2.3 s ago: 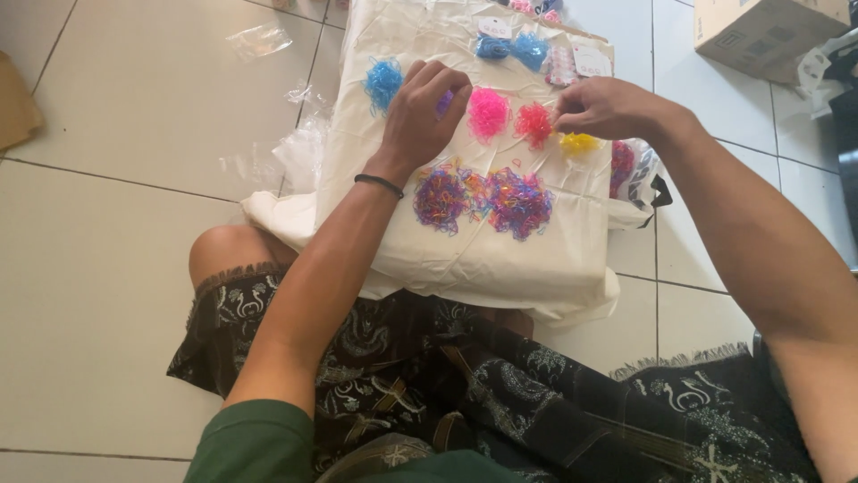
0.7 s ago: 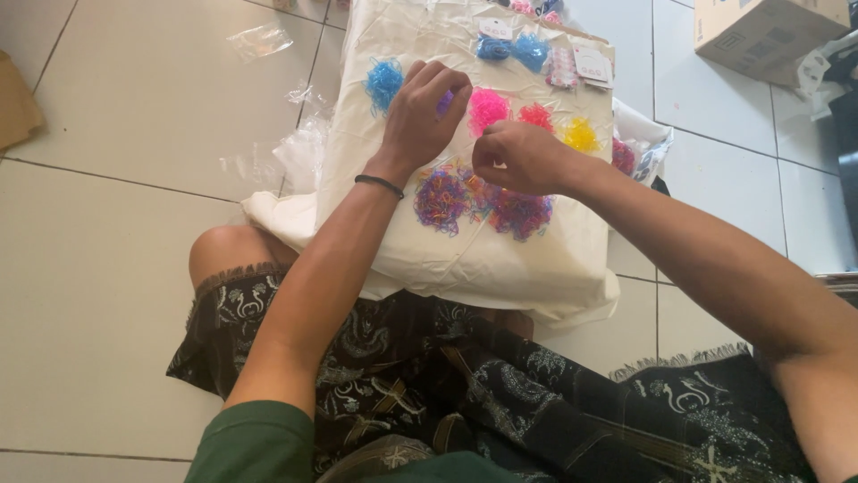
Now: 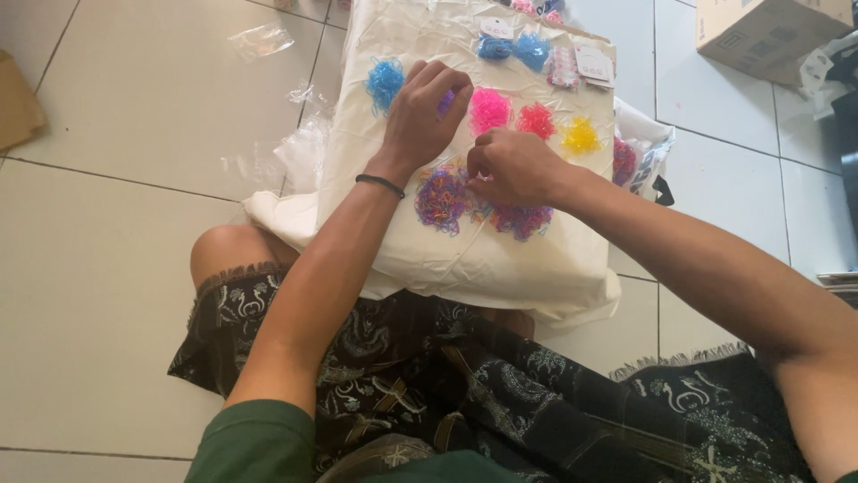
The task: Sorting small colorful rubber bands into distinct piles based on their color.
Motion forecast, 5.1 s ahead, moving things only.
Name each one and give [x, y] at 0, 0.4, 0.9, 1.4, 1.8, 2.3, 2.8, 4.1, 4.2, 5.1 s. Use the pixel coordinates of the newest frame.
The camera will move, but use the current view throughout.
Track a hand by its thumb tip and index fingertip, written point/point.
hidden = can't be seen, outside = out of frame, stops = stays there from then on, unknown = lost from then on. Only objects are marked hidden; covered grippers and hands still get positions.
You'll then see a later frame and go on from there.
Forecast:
yellow rubber band: hidden [482, 171] [495, 139] [506, 125] [565, 117] [593, 121] hidden hidden hidden hidden
left hand: [467, 90]/[467, 90] [466, 90]/[467, 90] [489, 125]/[475, 130] [487, 130]/[481, 131] [484, 128]/[479, 129] [484, 129]/[479, 128] [487, 133]/[480, 129] [473, 95]/[459, 105] stops
right hand: [476, 184]/[479, 177] [488, 165]/[488, 167] [502, 141]/[506, 148] [512, 123]/[512, 129] [568, 112]/[570, 111] [610, 120]/[606, 116] [508, 133]/[508, 127] [514, 156]/[524, 159] [517, 152]/[524, 151] [536, 178]/[540, 176]

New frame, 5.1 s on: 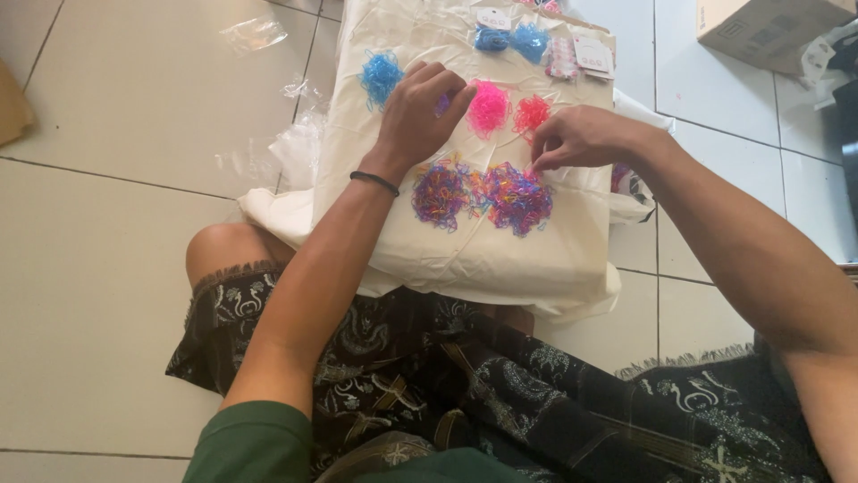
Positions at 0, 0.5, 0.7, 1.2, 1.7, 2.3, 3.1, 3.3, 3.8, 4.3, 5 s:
pile of mixed-color rubber bands: [481, 195] [481, 195] [481, 195] [481, 195] [481, 195] [481, 195] [481, 195] [481, 195] [499, 194] [516, 202] [505, 205]
pink rubber band: [531, 173] [538, 174] [534, 167] [527, 172] [512, 97] hidden hidden hidden hidden hidden hidden
left hand: [472, 88]/[459, 100] [472, 87]/[459, 99] [471, 87]/[459, 99] [472, 88]/[459, 100] [471, 88]/[459, 98] [478, 94]/[456, 122] [532, 131]/[523, 128] [572, 223]/[586, 187] [540, 225]/[546, 217] [530, 227]/[538, 220] [484, 207]/[500, 204]
right hand: [537, 170]/[542, 168] [544, 179]/[560, 179] [538, 164]/[547, 162] [532, 174]/[540, 174] [520, 102]/[520, 103] [566, 142]/[571, 144] [564, 161]/[559, 167] [566, 158]/[558, 163] [574, 165]/[562, 168] stops

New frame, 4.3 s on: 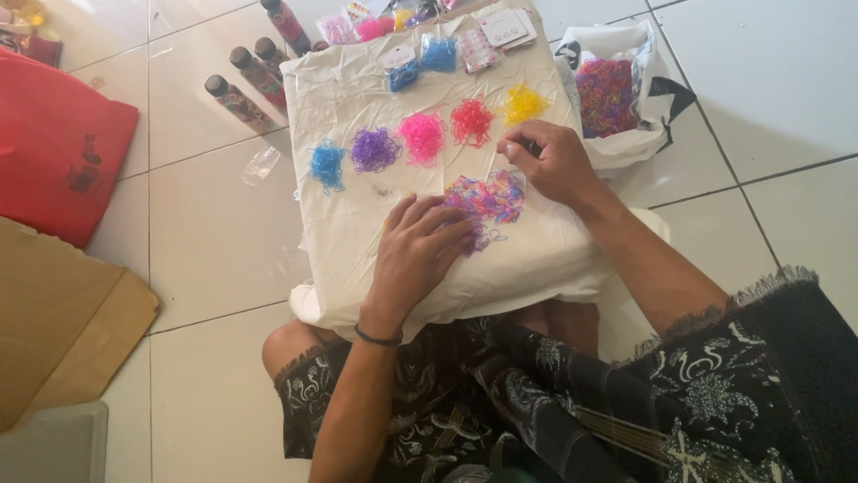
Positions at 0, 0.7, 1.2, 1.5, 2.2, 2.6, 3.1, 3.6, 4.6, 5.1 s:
pile of mixed-color rubber bands: [469, 209] [459, 219] [459, 218] [454, 223] [465, 222] stops
left hand: [473, 237]/[476, 227] [427, 239]/[435, 231] [452, 241]/[451, 224] [422, 223]/[420, 206] [433, 255]/[431, 253] [434, 231]/[433, 230] [403, 146]/[399, 145] [405, 139]/[405, 133] [481, 216]/[488, 206] [466, 209]/[467, 202]

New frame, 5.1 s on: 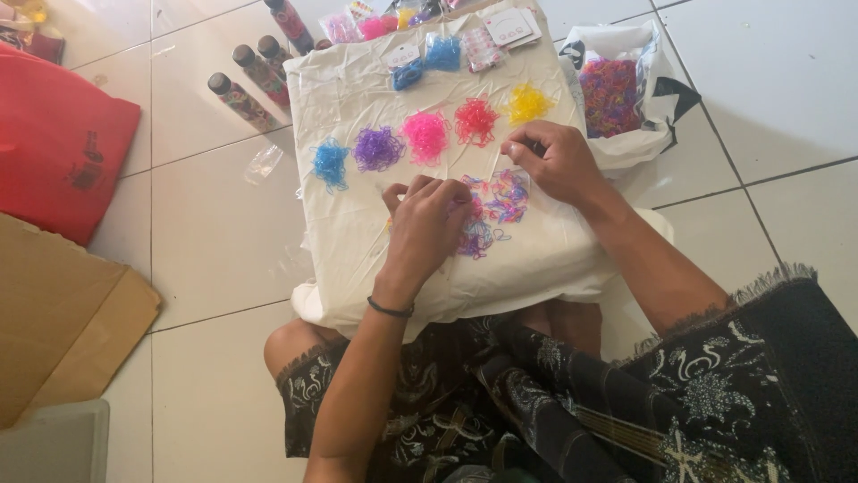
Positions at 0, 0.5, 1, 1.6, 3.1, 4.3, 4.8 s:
left hand: [469, 206]/[471, 199] [458, 211]/[461, 199] [478, 206]/[475, 199] [477, 181]/[472, 177] [420, 132]/[416, 123] [509, 219]/[508, 207] [507, 222]/[502, 206]

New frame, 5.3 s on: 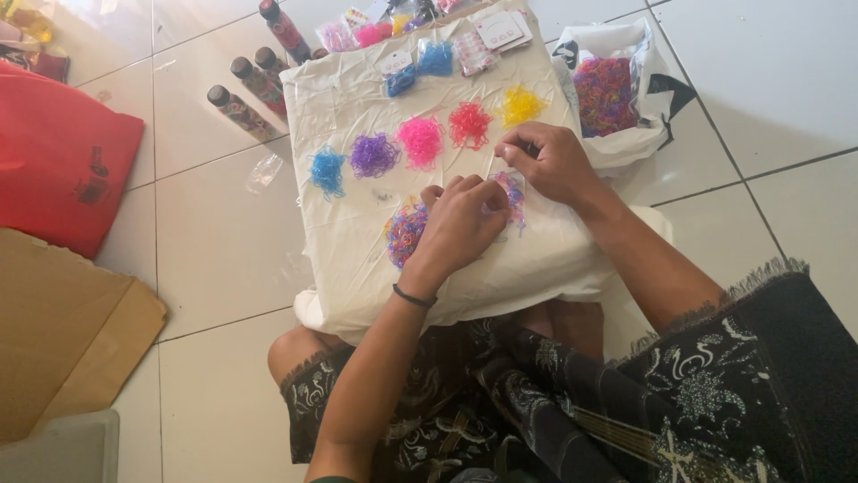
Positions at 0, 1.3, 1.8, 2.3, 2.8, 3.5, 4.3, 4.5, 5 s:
small yellow rubber band: hidden [494, 181] [494, 179] [495, 177] [495, 177] [491, 165] [536, 107] hidden hidden
left hand: [506, 217]/[503, 211] [470, 174]/[468, 160] [413, 136]/[413, 131] [472, 183]/[472, 174] [430, 141]/[429, 140] [492, 175]/[487, 173] [470, 168]/[466, 165] [472, 165]/[468, 161] [385, 160]/[382, 155]
right hand: [504, 146]/[501, 152] [497, 181]/[500, 177] [500, 176]/[500, 175] [501, 174]/[500, 172] [501, 174]/[499, 174] [497, 163]/[491, 165] [542, 114]/[534, 104] [539, 116]/[538, 104] [533, 123]/[529, 112]

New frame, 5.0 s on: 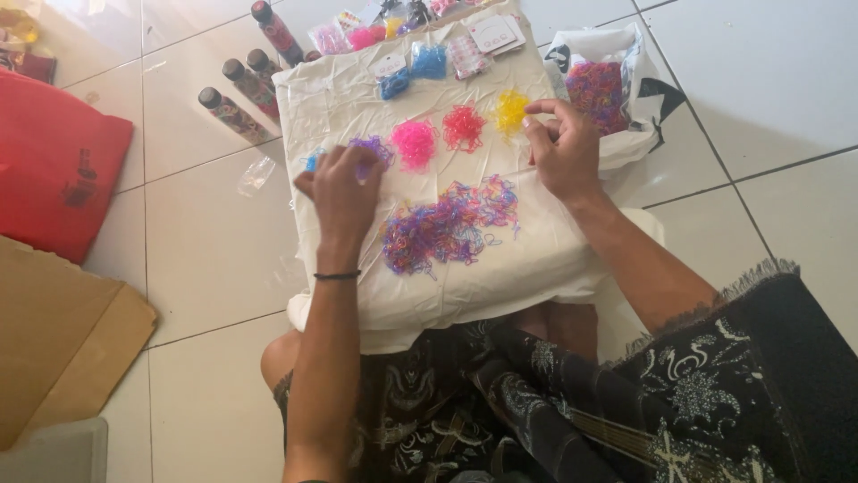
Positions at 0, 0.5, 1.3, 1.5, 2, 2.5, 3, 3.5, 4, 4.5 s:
blue rubber band: hidden hidden hidden hidden hidden hidden [497, 158] [483, 150] [494, 152] [448, 141]
left hand: [382, 162]/[379, 157] [342, 178]/[333, 164] [502, 211]/[499, 196] [493, 203]/[494, 187] [500, 199]/[509, 186] [500, 194]/[498, 189] [492, 161]/[493, 156] [478, 151]/[477, 145] [494, 153]/[483, 137] [448, 139]/[435, 131]
right hand: [529, 125]/[525, 115] [530, 123]/[527, 117] [530, 123]/[527, 119] [530, 124]/[527, 119] [529, 124]/[527, 120] [529, 127]/[526, 124] [514, 155]/[500, 154] [506, 166]/[501, 164] stops

